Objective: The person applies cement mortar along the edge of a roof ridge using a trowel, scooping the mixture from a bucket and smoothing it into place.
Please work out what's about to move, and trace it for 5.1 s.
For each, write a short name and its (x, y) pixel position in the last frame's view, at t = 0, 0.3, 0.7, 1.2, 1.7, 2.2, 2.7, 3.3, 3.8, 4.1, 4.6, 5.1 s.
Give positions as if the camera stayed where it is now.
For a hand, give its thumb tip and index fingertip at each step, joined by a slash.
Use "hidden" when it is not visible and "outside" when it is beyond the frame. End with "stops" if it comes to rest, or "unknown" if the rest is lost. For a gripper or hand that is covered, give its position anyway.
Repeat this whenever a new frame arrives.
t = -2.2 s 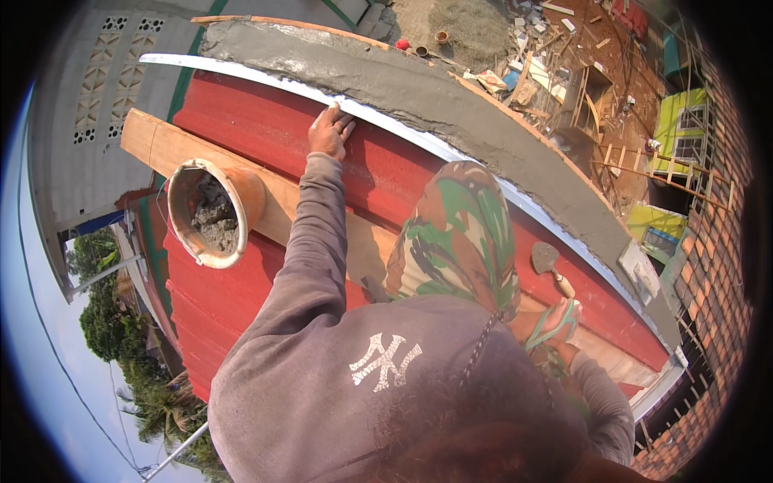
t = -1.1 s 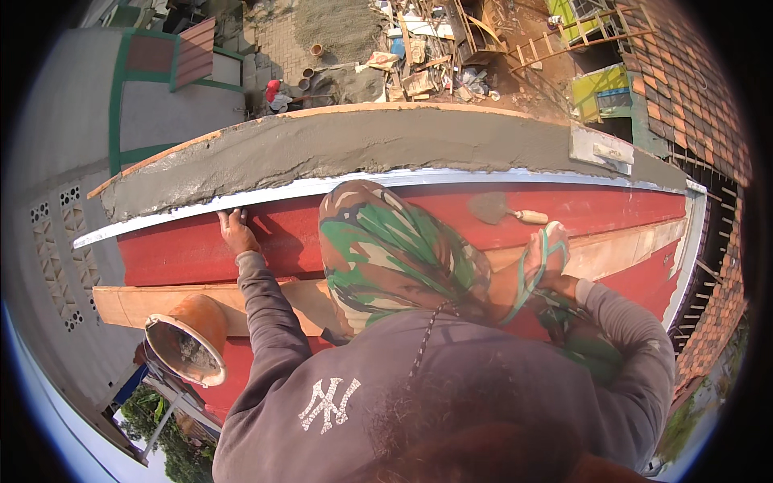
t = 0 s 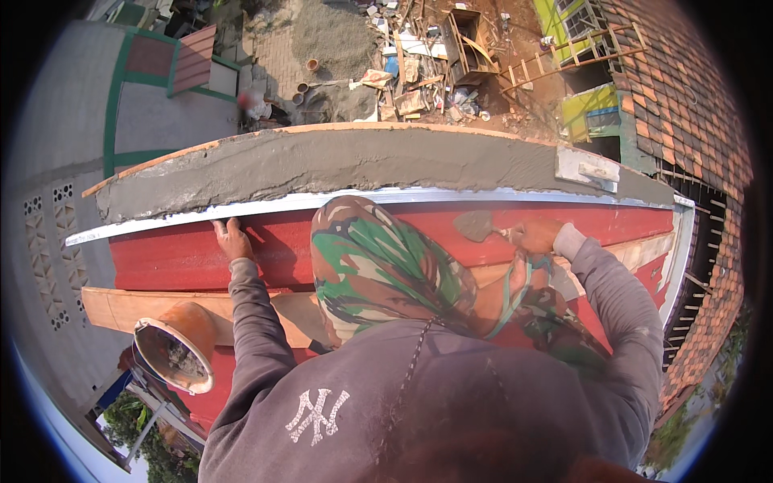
right hand: (515, 242)/(518, 247) (433, 104)/(420, 75) (393, 61)/(391, 30) (455, 123)/(436, 101) (553, 279)/(556, 282) (540, 278)/(543, 279) (537, 277)/(541, 279) (537, 277)/(541, 278) (537, 278)/(541, 279) (537, 275)/(541, 277) (538, 277)/(542, 279) (519, 236)/(523, 241)

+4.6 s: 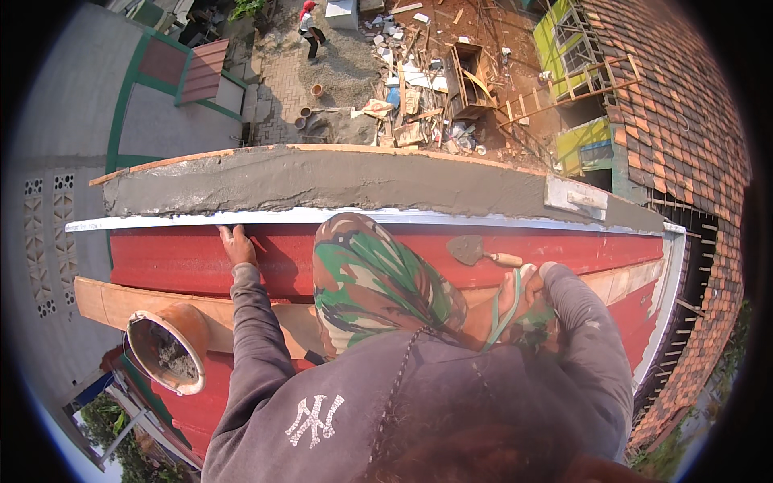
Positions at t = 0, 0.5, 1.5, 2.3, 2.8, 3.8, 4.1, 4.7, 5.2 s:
right hand: (527, 300)/(531, 302) (508, 258)/(512, 263) (418, 108)/(419, 80) (417, 111)/(411, 84) (411, 112)/(411, 86) (435, 145)/(439, 115) (429, 145)/(433, 115) (423, 140)/(428, 114) (415, 133)/(424, 100)

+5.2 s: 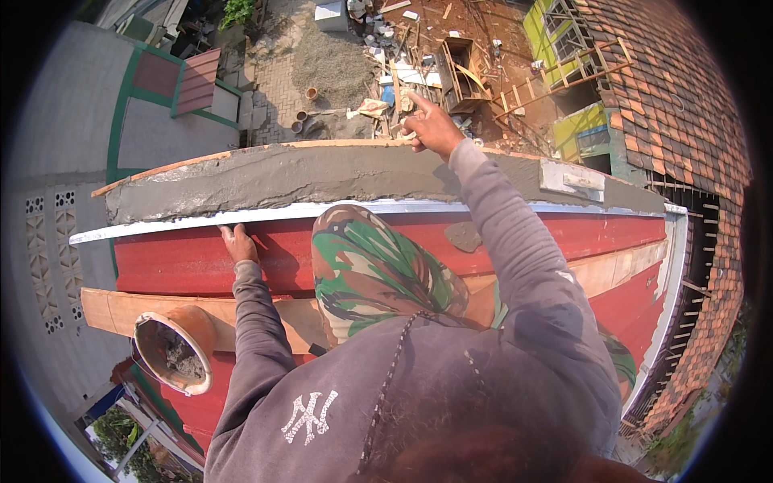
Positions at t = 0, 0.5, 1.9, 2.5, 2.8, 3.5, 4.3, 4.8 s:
right hand: (403, 123)/(410, 91) (399, 106)/(382, 63) (447, 129)/(447, 95) (435, 89)/(417, 102) (440, 82)/(412, 97) (446, 86)/(419, 101) (470, 89)/(444, 103) (443, 58)/(408, 74)

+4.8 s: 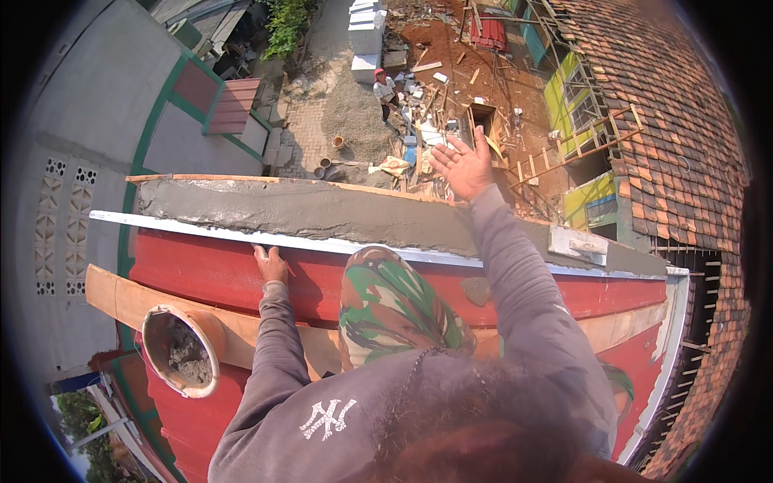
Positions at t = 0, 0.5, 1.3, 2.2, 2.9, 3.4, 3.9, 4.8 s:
small white concrete block piece: hidden (490, 110) (251, 263) (229, 248) (223, 243) (223, 242) (224, 243) (223, 236)
left hand: (272, 248)/(255, 241) (272, 249)/(254, 239) (286, 242)/(271, 236) (292, 237)/(276, 240) (296, 238)/(273, 239) (298, 242)/(276, 242) (284, 237)/(268, 235) (225, 245)/(227, 243)
right hand: (481, 129)/(448, 139) (504, 112)/(487, 95) (251, 255)/(258, 261) (226, 261)/(248, 250) (223, 259)/(235, 242) (225, 257)/(233, 239) (316, 247)/(321, 250) (324, 237)/(323, 240)

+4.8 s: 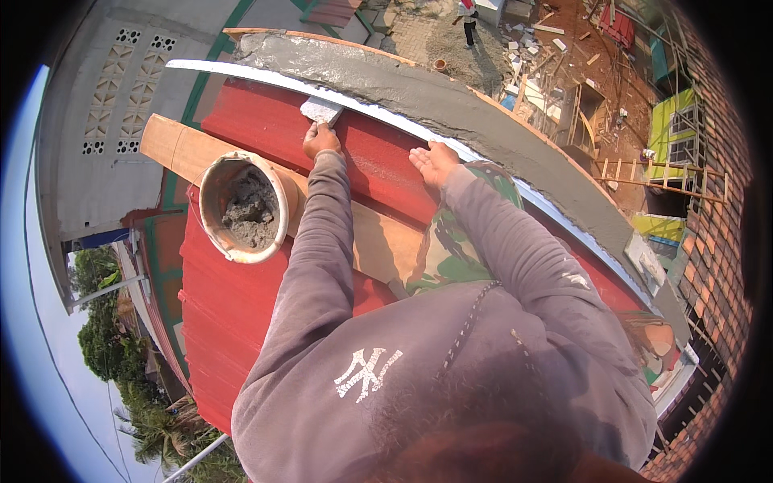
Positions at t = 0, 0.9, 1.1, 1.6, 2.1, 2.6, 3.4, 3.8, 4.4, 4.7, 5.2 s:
pointed trowel with wooden handle: hidden (559, 255) (559, 255) (559, 255) (548, 255) (610, 244) (584, 249) (548, 201) (526, 168) (519, 187) (534, 182)
left hand: (318, 120)/(320, 119) (364, 187)/(338, 171) (360, 188)/(335, 171) (361, 190)/(339, 173) (362, 190)/(341, 174) (361, 189)/(341, 173) (362, 191)/(342, 174) (365, 191)/(344, 174) stops
right hand: (431, 140)/(426, 144) (648, 257)/(653, 251) (645, 273)/(653, 265) (593, 271)/(596, 267) (570, 269)/(572, 262) (598, 260)/(602, 268) (568, 266)/(568, 272) (534, 231)/(541, 233) (540, 206)/(546, 203) (534, 216)/(533, 226) (548, 209)/(549, 215)

